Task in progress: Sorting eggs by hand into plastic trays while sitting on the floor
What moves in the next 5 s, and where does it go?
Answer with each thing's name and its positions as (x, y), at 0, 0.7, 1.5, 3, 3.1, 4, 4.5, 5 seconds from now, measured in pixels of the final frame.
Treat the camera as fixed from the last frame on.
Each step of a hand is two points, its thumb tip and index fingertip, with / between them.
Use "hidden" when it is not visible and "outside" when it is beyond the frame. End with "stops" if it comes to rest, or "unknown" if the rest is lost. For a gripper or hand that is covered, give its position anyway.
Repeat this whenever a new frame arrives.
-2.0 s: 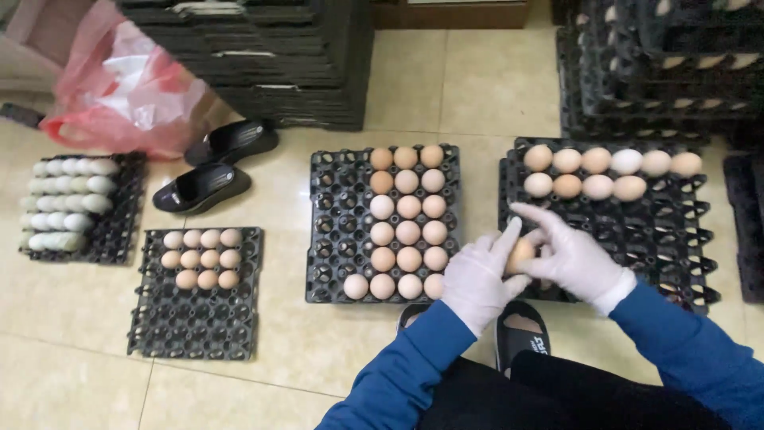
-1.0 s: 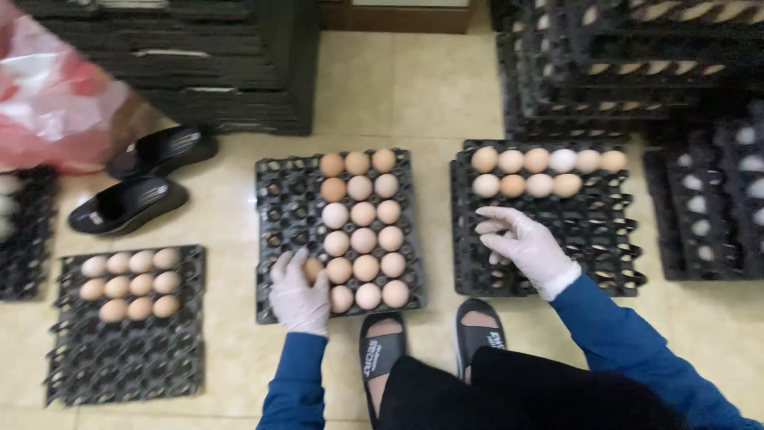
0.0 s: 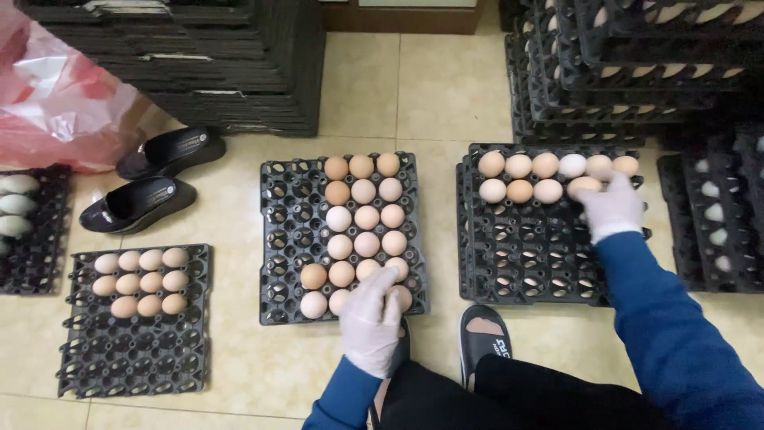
light tan egg: (584, 188) (455, 272) (304, 249) (314, 245) stops
pale pinkish egg: (548, 191) (548, 191) (548, 191) (507, 218) (478, 243) (310, 214) stops
left hand: (395, 297)/(398, 271) (457, 296)/(448, 247) (320, 255)/(297, 232) (458, 275)/(447, 228) (473, 278)/(457, 222) (328, 223)/(300, 197) (324, 226)/(304, 205) (339, 226)/(324, 198)
right hand: (577, 190)/(599, 175) (453, 292)/(445, 239) (479, 253)/(474, 222) (510, 226)/(519, 188) (482, 255)/(483, 207) (494, 233)/(495, 201) (532, 198)/(539, 177) (519, 189)/(529, 175)

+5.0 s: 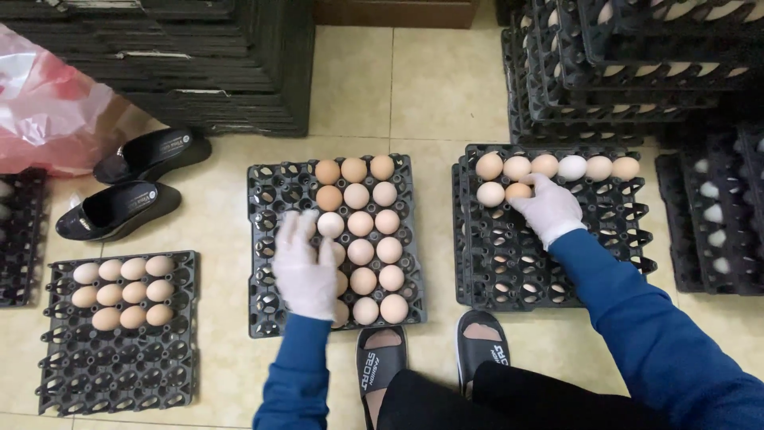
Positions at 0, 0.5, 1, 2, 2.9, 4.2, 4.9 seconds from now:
orange-brown egg: (517, 193) (487, 241) (447, 266) (302, 201) stops
pale cream egg: (489, 193) (489, 193) (489, 193) (489, 193) (499, 192) (290, 167) (300, 175)
left hand: (327, 240)/(311, 212) (477, 282)/(463, 227) (453, 280)/(444, 237) (312, 210)/(296, 189) (441, 258)/(437, 226) (303, 169)/(284, 152) (308, 184)/(293, 168)
right hand: (514, 197)/(525, 181) (492, 250)/(491, 203) (464, 283)/(452, 225) (505, 209)/(512, 186) (500, 200)/(510, 180) (467, 239)/(462, 213) (515, 206)/(515, 190)

